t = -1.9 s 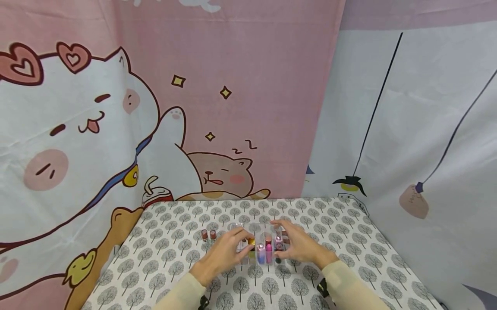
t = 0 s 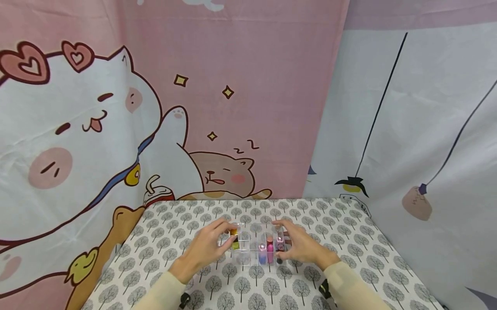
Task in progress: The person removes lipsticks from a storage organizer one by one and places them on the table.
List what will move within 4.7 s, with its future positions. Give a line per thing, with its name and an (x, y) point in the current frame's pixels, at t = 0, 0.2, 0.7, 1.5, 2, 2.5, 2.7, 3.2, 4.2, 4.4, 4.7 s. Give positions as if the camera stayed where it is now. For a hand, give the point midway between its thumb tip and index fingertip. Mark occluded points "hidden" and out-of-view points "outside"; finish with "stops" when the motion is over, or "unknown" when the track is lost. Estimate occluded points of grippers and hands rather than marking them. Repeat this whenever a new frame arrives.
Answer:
yellow lipstick with gold cap: (235, 239) (233, 239) (226, 238) (211, 240) (205, 241) (200, 239) (198, 237) stops
left hand: (241, 235) (239, 235) (232, 234) (217, 236) (211, 237) (206, 235) (204, 234) stops

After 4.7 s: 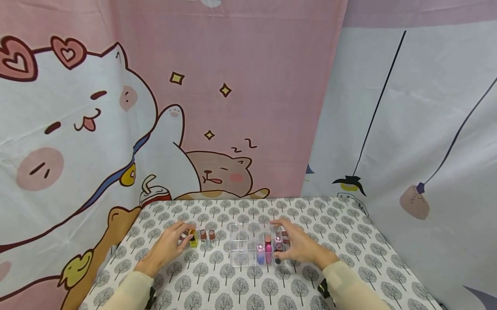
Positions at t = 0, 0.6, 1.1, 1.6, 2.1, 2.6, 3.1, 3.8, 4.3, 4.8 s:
left hand: (199, 233) (199, 233) (200, 234) (199, 232) (202, 227) (214, 229) (234, 237) (256, 241) (265, 246) (268, 248)

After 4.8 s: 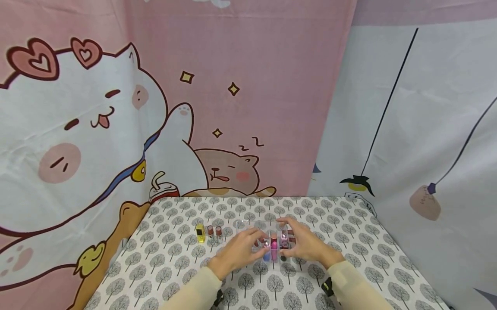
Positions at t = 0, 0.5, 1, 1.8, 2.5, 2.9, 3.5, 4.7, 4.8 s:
pink and blue gradient lipstick: (266, 251) (267, 251) (267, 250) (267, 247) (264, 242) (261, 241) (255, 239) (232, 226) (230, 226)
left hand: (274, 245) (274, 246) (274, 247) (274, 241) (271, 237) (269, 237) (263, 233) (239, 221) (237, 220)

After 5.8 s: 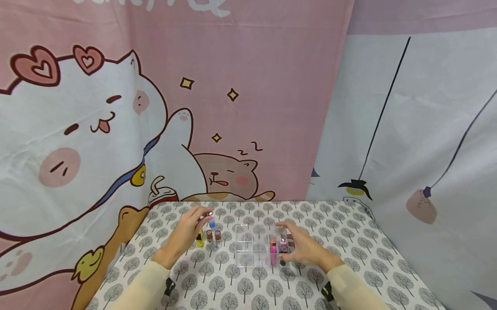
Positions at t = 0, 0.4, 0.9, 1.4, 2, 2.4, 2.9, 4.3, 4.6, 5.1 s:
pink and blue gradient lipstick: (211, 220) (203, 219) (196, 221) (190, 222) (189, 231) (190, 237) stops
left hand: (217, 216) (209, 216) (202, 217) (195, 218) (195, 226) (195, 230) (195, 232) (200, 227) (206, 228) (219, 229)

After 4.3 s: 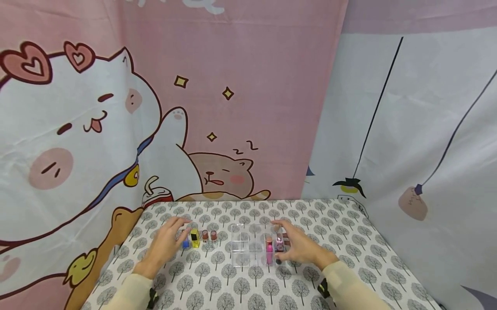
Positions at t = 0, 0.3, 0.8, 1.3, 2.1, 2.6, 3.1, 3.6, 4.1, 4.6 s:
left hand: (196, 227) (202, 228) (215, 229) (234, 230) (257, 234) (269, 236) (274, 238) stops

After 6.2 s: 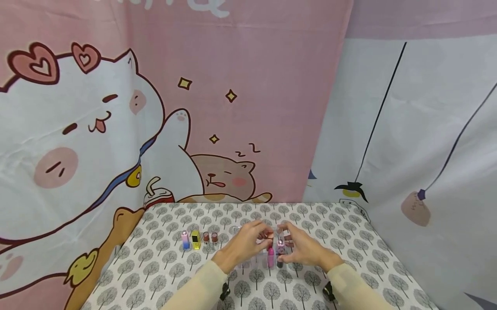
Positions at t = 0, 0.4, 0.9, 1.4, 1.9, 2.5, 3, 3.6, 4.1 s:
brown lipstick with rose-gold cap: (270, 239) (269, 240) (266, 238) (260, 237) (250, 236) (241, 234) (232, 234) (220, 238) (217, 243)
left hand: (278, 239) (277, 238) (274, 236) (267, 235) (257, 235) (247, 232) (238, 231) (226, 235) (222, 240)

